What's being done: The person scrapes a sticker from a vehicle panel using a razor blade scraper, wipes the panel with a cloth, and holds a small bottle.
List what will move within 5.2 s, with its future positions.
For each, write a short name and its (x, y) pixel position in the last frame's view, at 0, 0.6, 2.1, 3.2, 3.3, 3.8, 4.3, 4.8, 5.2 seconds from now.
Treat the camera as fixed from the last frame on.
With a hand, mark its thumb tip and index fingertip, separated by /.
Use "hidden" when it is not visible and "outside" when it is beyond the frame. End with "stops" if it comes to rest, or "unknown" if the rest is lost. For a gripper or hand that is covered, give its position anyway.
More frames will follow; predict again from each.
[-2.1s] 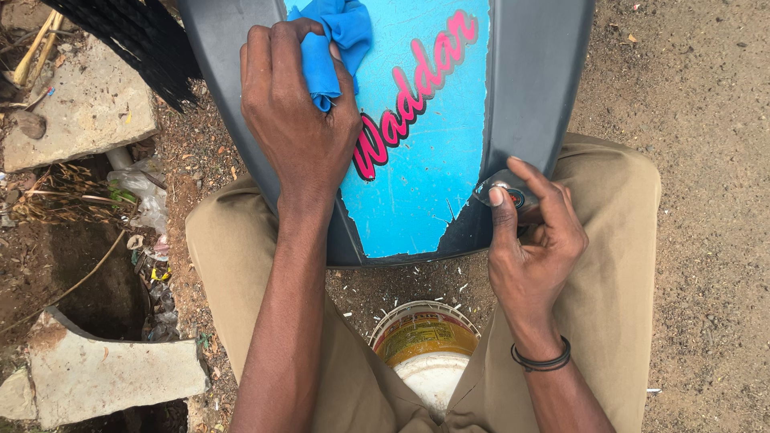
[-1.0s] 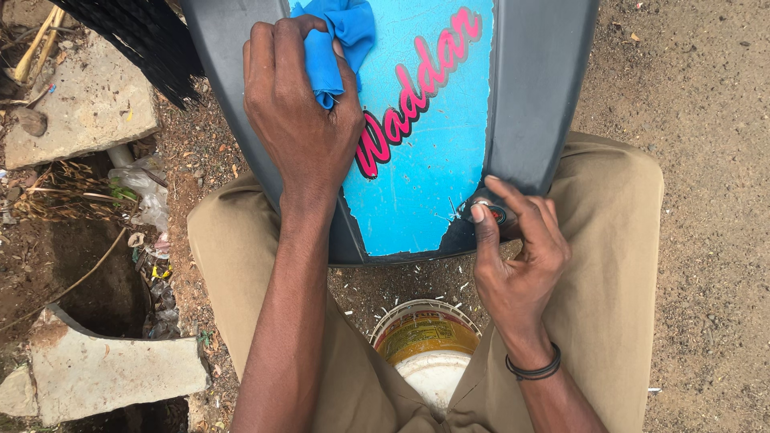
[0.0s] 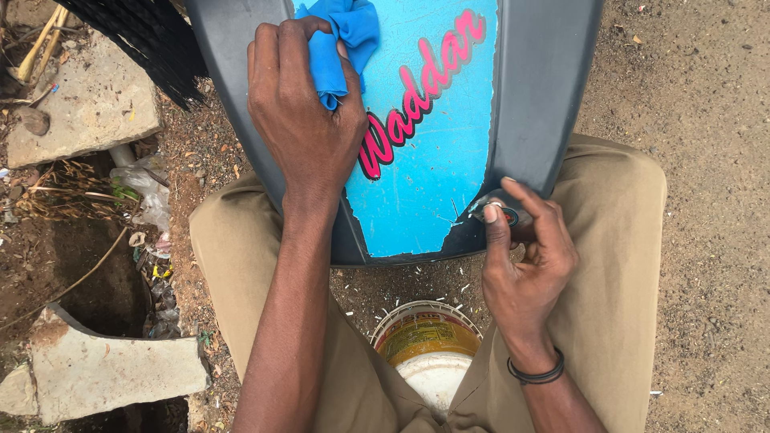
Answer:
small metal scraper blade: (497, 209) (510, 215) (500, 217) (490, 227) (489, 227) (486, 227) (517, 191) (513, 193) (510, 201)
right hand: (491, 211)/(509, 186) (501, 212)/(532, 181) (489, 215)/(512, 188) (478, 223)/(497, 196) (477, 225)/(498, 196) (477, 229)/(497, 198) (504, 190)/(540, 161) (503, 189)/(528, 158) (497, 200)/(523, 169)

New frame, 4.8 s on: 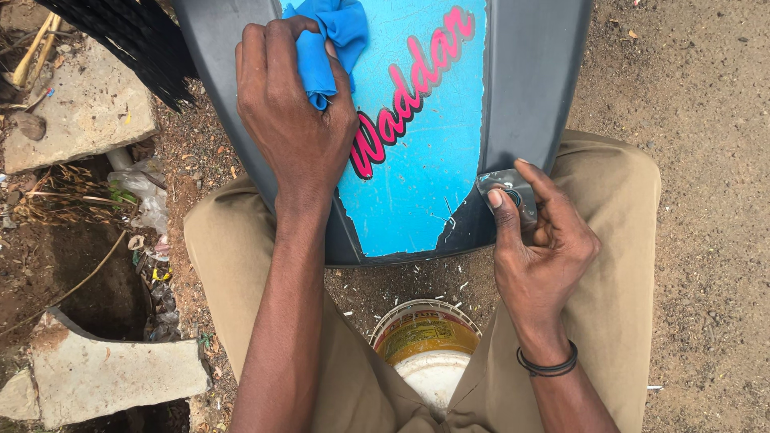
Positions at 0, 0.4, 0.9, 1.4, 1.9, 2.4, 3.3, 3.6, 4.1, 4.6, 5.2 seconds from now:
blue cloth: (328, 46) (327, 45) (327, 45) (328, 44) (329, 44) (329, 44) (399, 132) (418, 156) (414, 182) (355, 28) (351, 26)
small metal scraper blade: (507, 192) (503, 200) (496, 211) (487, 221) (490, 215) (486, 224) (585, 222) (567, 207) (518, 185) (506, 184) (515, 188)
left hand: (324, 42)/(314, 35) (323, 42)/(313, 33) (321, 40)/(311, 31) (324, 41)/(313, 31) (324, 42)/(314, 32) (323, 42)/(312, 31) (452, 341)/(456, 327) (418, 209)/(423, 169) (390, 212)/(391, 172) (342, 37)/(343, 15) (341, 33)/(342, 16)
right hand: (496, 189)/(521, 158) (491, 200)/(516, 168) (482, 212)/(505, 178) (474, 220)/(493, 189) (480, 216)/(503, 183) (476, 223)/(498, 195) (581, 215)/(614, 197) (561, 204)/(599, 178) (512, 189)/(534, 157) (506, 189)/(522, 155) (508, 188)/(529, 158)

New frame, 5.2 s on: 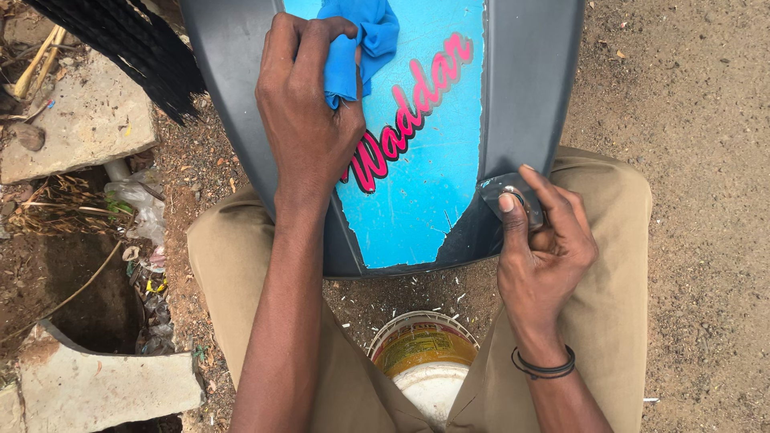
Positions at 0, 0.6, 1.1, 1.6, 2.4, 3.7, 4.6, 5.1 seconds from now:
blue cloth: (357, 45) (356, 47) (355, 47) (352, 49) (354, 49) (354, 52) (490, 260) (296, 73)
small metal scraper blade: (511, 198) (503, 200) (499, 204) (505, 205) (487, 212) (485, 212) (570, 209) (517, 204)
left hand: (347, 51)/(349, 35) (348, 51)/(349, 33) (344, 52)/(347, 34) (347, 47)/(347, 34) (348, 46)/(348, 31) (348, 44)/(348, 28) (451, 286)/(466, 265) (294, 87)/(289, 69)
right hand: (505, 199)/(525, 170) (500, 204)/(517, 175) (496, 206)/(513, 176) (502, 206)/(522, 178) (485, 213)/(500, 185) (486, 215)/(499, 188) (569, 210)/(596, 183) (512, 202)/(531, 168)

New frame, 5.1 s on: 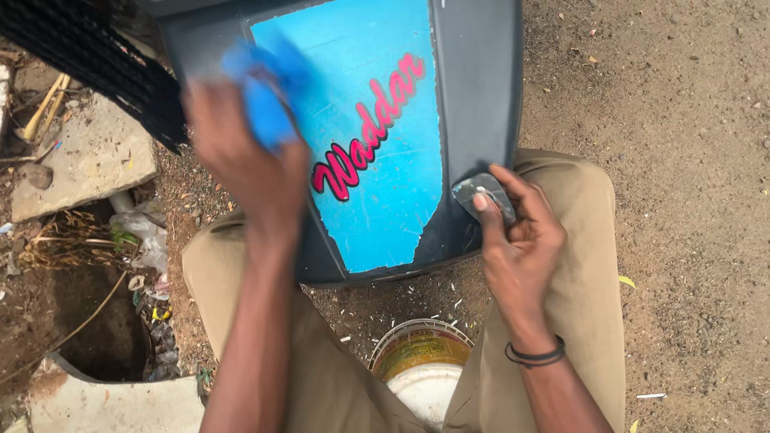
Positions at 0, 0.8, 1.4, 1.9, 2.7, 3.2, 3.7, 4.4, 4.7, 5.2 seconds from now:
blue cloth: (268, 90) (260, 58) (258, 58) (258, 61) (256, 60) stops
small metal scraper blade: (484, 198) (480, 195) (472, 200) (473, 199) (472, 200) (469, 205) (464, 211) (456, 221) (454, 223) (448, 228)
left hand: (267, 102)/(262, 87) (258, 67)/(251, 52) (251, 68)/(248, 52) (254, 65)/(249, 52) (251, 67)/(246, 50) (247, 60)/(240, 44) (248, 56)/(239, 42) stops
right hand: (479, 197)/(494, 164) (466, 188)/(487, 157) (459, 189)/(470, 185) (458, 188)/(463, 184) (458, 188)/(463, 185) (455, 196)/(463, 192) (449, 199)/(456, 200) (442, 208)/(447, 211) (440, 212)/(445, 215) (435, 218)/(438, 220)

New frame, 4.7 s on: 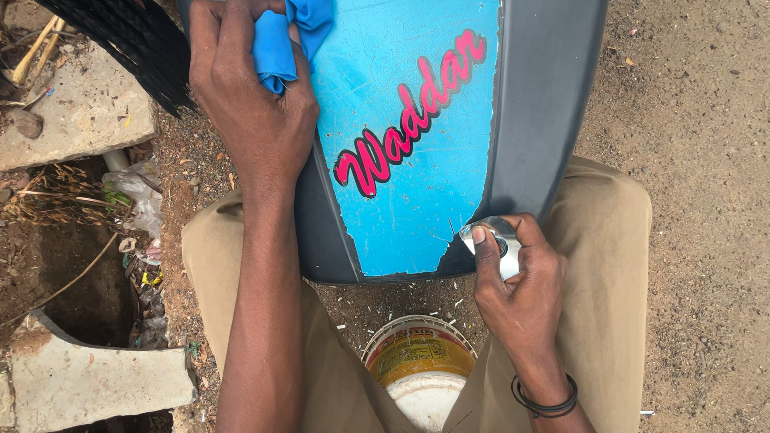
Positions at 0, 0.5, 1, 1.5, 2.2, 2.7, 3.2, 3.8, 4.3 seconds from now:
left hand: (285, 27)/(281, 13) (286, 28)/(279, 12) (289, 30)/(280, 12) (292, 29)/(276, 7) (292, 29)/(278, 4) (289, 26)/(271, 1) (290, 25)/(273, 1) (290, 30)/(274, 7) (291, 30)/(282, 9)

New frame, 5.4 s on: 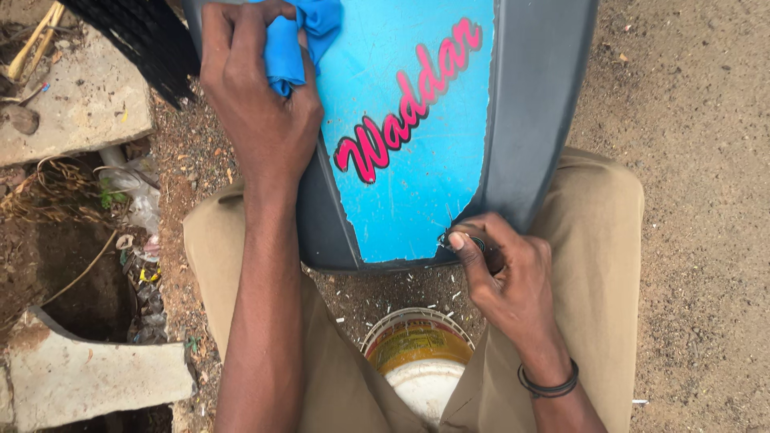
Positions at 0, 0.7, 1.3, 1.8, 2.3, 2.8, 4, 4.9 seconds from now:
blue cloth: (298, 37) (298, 44) (298, 41) (322, 61) (464, 229) (376, 184) (359, 82) (359, 82)
small metal scraper blade: (470, 243) (476, 228) (473, 234) (476, 230) (558, 214) (481, 229) (434, 267) (478, 241)
left hand: (292, 31)/(286, 15) (294, 34)/(287, 12) (294, 31)/(288, 13) (314, 69)/(309, 52) (425, 257)/(450, 233) (366, 201)/(369, 179) (357, 118)/(355, 78) (358, 116)/(357, 80)
right hand: (456, 234)/(460, 233) (472, 229)/(472, 212) (474, 234)/(466, 215) (472, 225)/(471, 213) (562, 211)/(571, 197) (477, 227)/(480, 215) (441, 266)/(428, 250) (468, 243)/(484, 219)

